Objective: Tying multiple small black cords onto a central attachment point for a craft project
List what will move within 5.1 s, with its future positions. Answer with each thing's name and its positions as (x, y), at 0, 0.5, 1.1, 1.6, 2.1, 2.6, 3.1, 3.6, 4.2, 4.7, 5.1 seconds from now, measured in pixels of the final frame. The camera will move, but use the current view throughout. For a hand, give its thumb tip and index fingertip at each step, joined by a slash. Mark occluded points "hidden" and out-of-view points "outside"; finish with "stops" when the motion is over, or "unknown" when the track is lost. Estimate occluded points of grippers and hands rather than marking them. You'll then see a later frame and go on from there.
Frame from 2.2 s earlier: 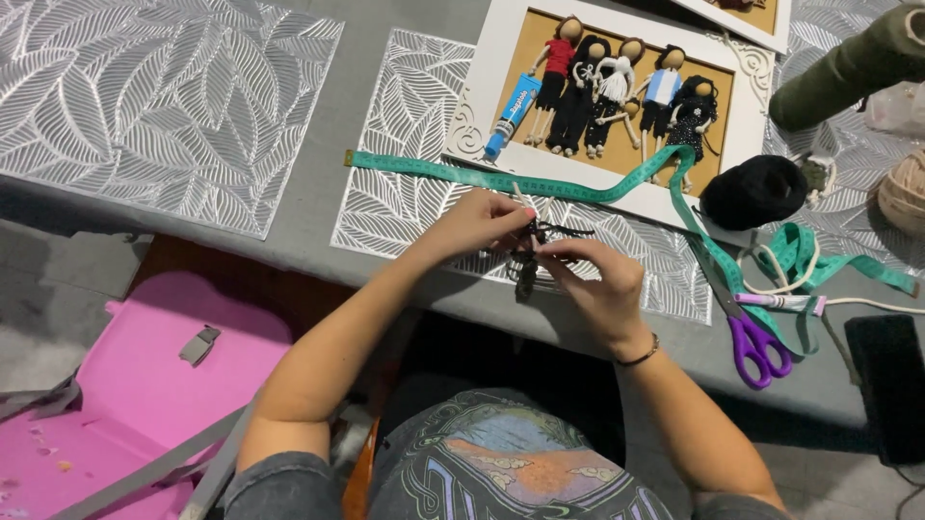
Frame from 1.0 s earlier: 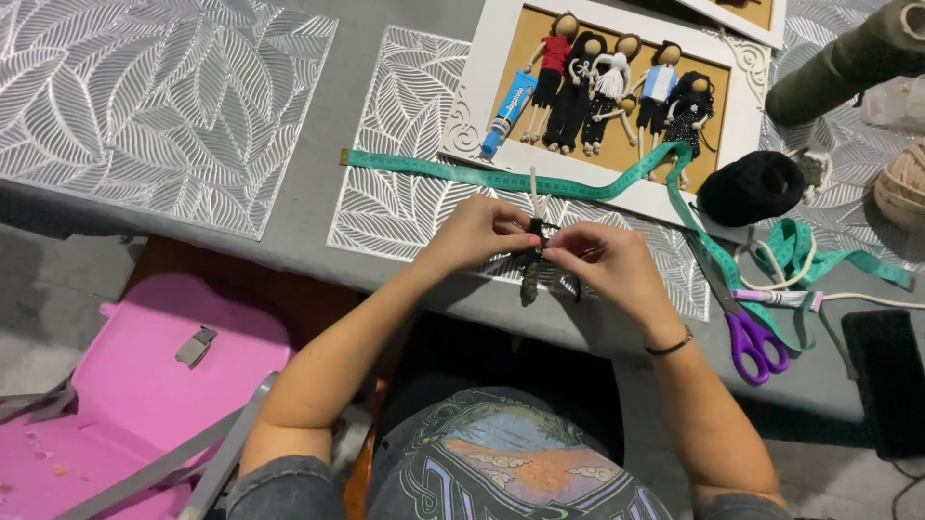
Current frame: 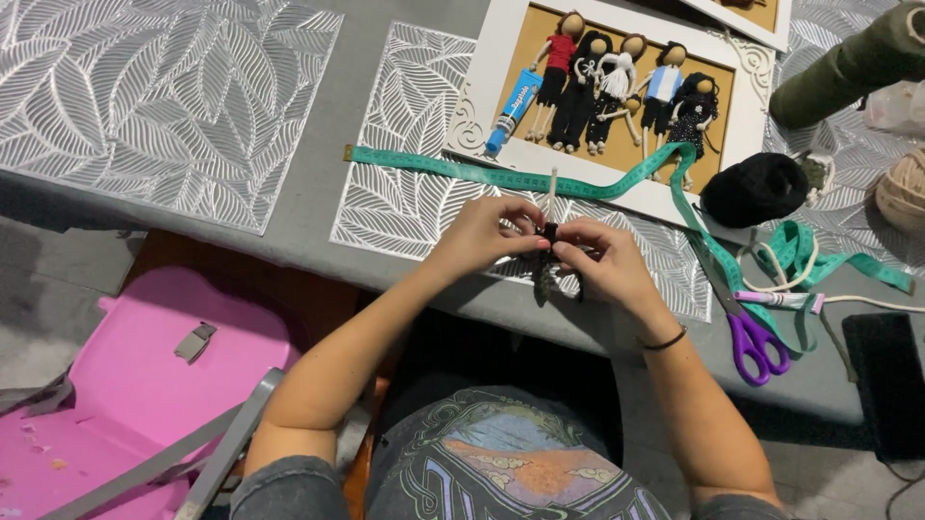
black and green macramé doll with white cords: (546, 253) (545, 250) (547, 251) (535, 253) (523, 246) (523, 248) (524, 247) (525, 247) (526, 246) (523, 245) (521, 239)
left hand: (545, 247)/(545, 221) (536, 233)/(535, 220) (539, 236)/(535, 235) (507, 226)/(483, 241) (484, 226)/(470, 224) (505, 230)/(495, 218) (510, 221)/(508, 221) (508, 220)/(506, 222) (516, 221)/(520, 216) (503, 218)/(502, 214) (513, 223)/(507, 198)
right hand: (557, 248)/(550, 234) (549, 236)/(550, 231) (547, 240)/(550, 240) (530, 247)/(536, 234) (541, 220)/(535, 223) (545, 220)/(542, 222) (552, 217)/(537, 222) (569, 231)/(557, 213) (544, 235)/(545, 222) (549, 227)/(547, 221) (539, 230)/(541, 214)

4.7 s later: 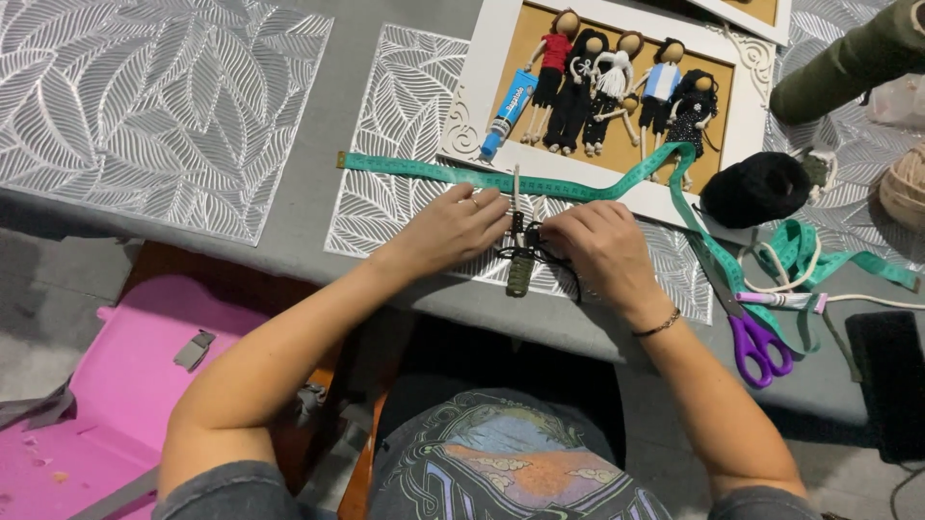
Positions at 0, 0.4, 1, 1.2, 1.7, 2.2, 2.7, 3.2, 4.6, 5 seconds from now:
black and green macramé doll with white cords: (520, 250) (518, 244) (531, 245) (534, 243) (538, 249) stops
left hand: (499, 223)/(498, 218) (509, 228)/(503, 202) (532, 221)/(538, 210) (544, 212)/(549, 213) (558, 218)/(555, 217) (556, 221)/(552, 218) (553, 228)/(545, 228) (547, 243)/(542, 241) (546, 237)/(541, 222) (543, 263)/(542, 224)
right hand: (546, 231)/(544, 225) (536, 235)/(538, 218) (543, 199)/(545, 189) (547, 196)/(549, 190) (547, 198)/(548, 194) (553, 197)/(556, 196) (553, 199)/(556, 200) (572, 191)/(570, 195) (558, 253)/(561, 240) (555, 246)/(558, 235)

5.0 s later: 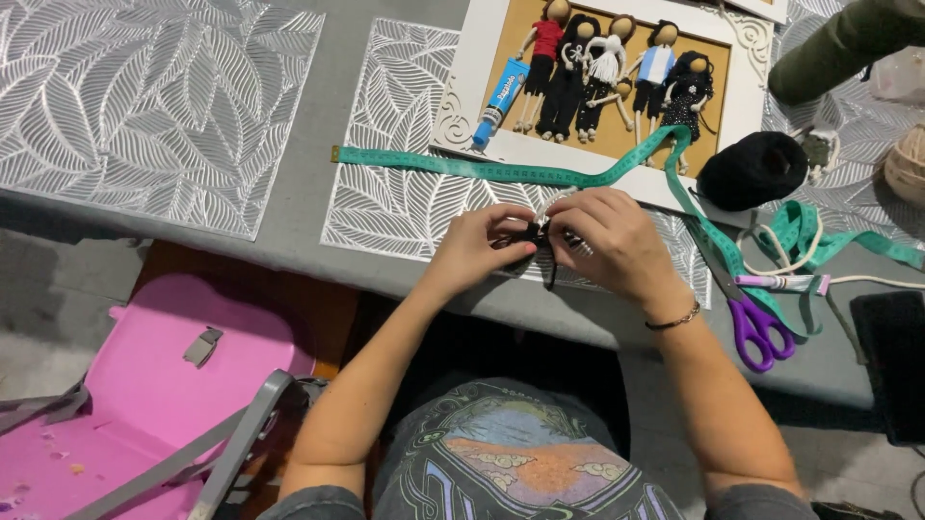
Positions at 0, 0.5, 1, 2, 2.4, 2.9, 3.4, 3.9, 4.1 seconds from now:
black and green macramé doll with white cords: (535, 237) (533, 238) (537, 242) (539, 237) (540, 240) (548, 244) (552, 240) (552, 249) (553, 247)
left hand: (535, 252)/(534, 213) (538, 253)/(540, 216) (539, 251)/(525, 193) (537, 233)/(536, 212) (541, 238)/(537, 218) (546, 237)/(545, 220) (546, 228)/(543, 213) (571, 224)/(573, 206) (573, 213)/(575, 205)
right hand: (547, 235)/(549, 223) (543, 221)/(538, 214) (529, 230)/(534, 218) (556, 235)/(554, 206) (565, 244)/(562, 219) (581, 253)/(578, 215) (597, 221)/(586, 220) (573, 209)/(577, 202) (574, 205)/(577, 199)

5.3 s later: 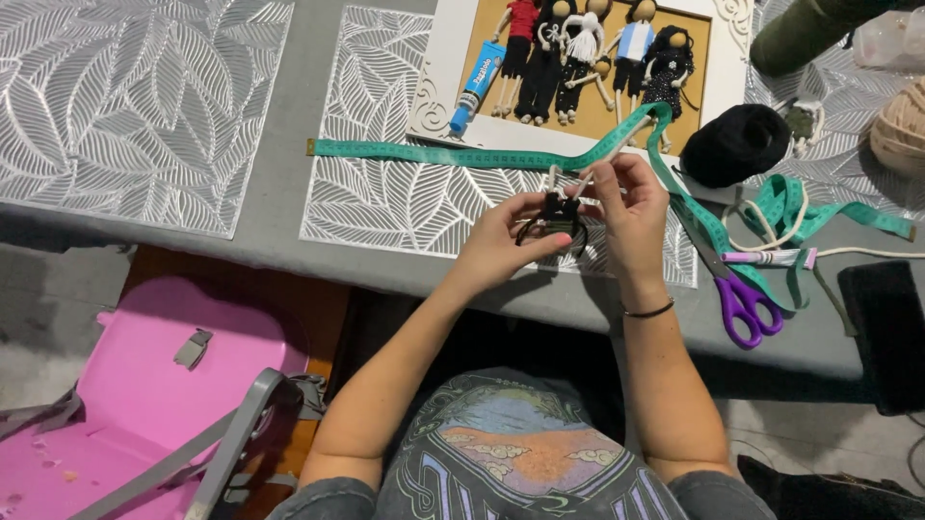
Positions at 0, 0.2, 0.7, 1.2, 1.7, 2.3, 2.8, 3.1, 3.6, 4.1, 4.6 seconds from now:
black and green macramé doll with white cords: (558, 217) (559, 217) (560, 219) (557, 216) (581, 225) (605, 247) (595, 248) (596, 255) (597, 236) stops
left hand: (569, 239)/(553, 195) (567, 236)/(548, 205) (564, 235)/(552, 212) (563, 233)/(552, 204) (585, 247)/(589, 200) (585, 258)/(629, 233) (594, 257)/(610, 229) (603, 264)/(610, 236) (609, 254)/(612, 218) (596, 255)/(614, 216) (611, 260)/(623, 223)
right hand: (600, 162)/(597, 166) (609, 161)/(602, 165) (572, 212)/(584, 185) (608, 197)/(627, 194) (592, 232)/(597, 214) (612, 254)/(620, 243) (606, 257)/(617, 241) (616, 259)/(615, 246) (606, 250)/(627, 229) (618, 239)/(637, 238) (604, 251)/(619, 242)

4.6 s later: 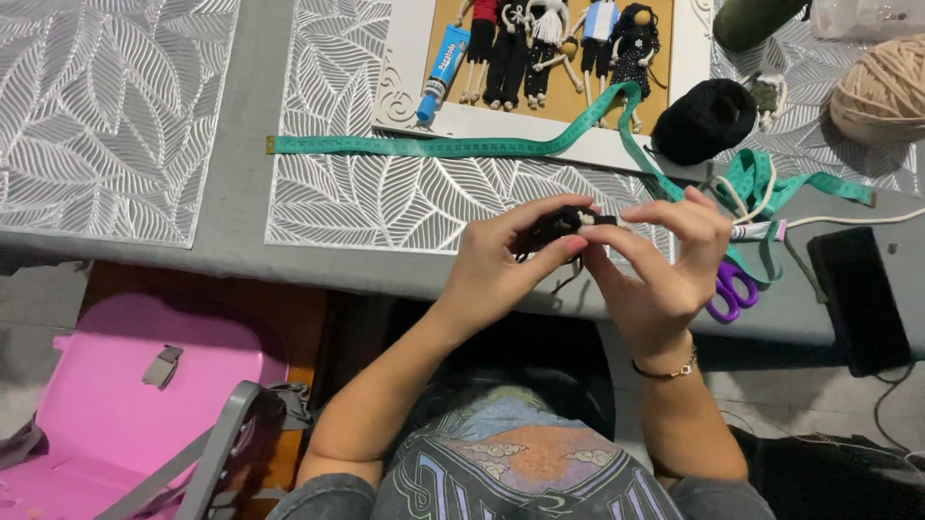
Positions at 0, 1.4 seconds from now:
left hand: (582, 244)/(592, 206) (573, 224)/(579, 195)
right hand: (575, 236)/(589, 226) (588, 212)/(591, 205)

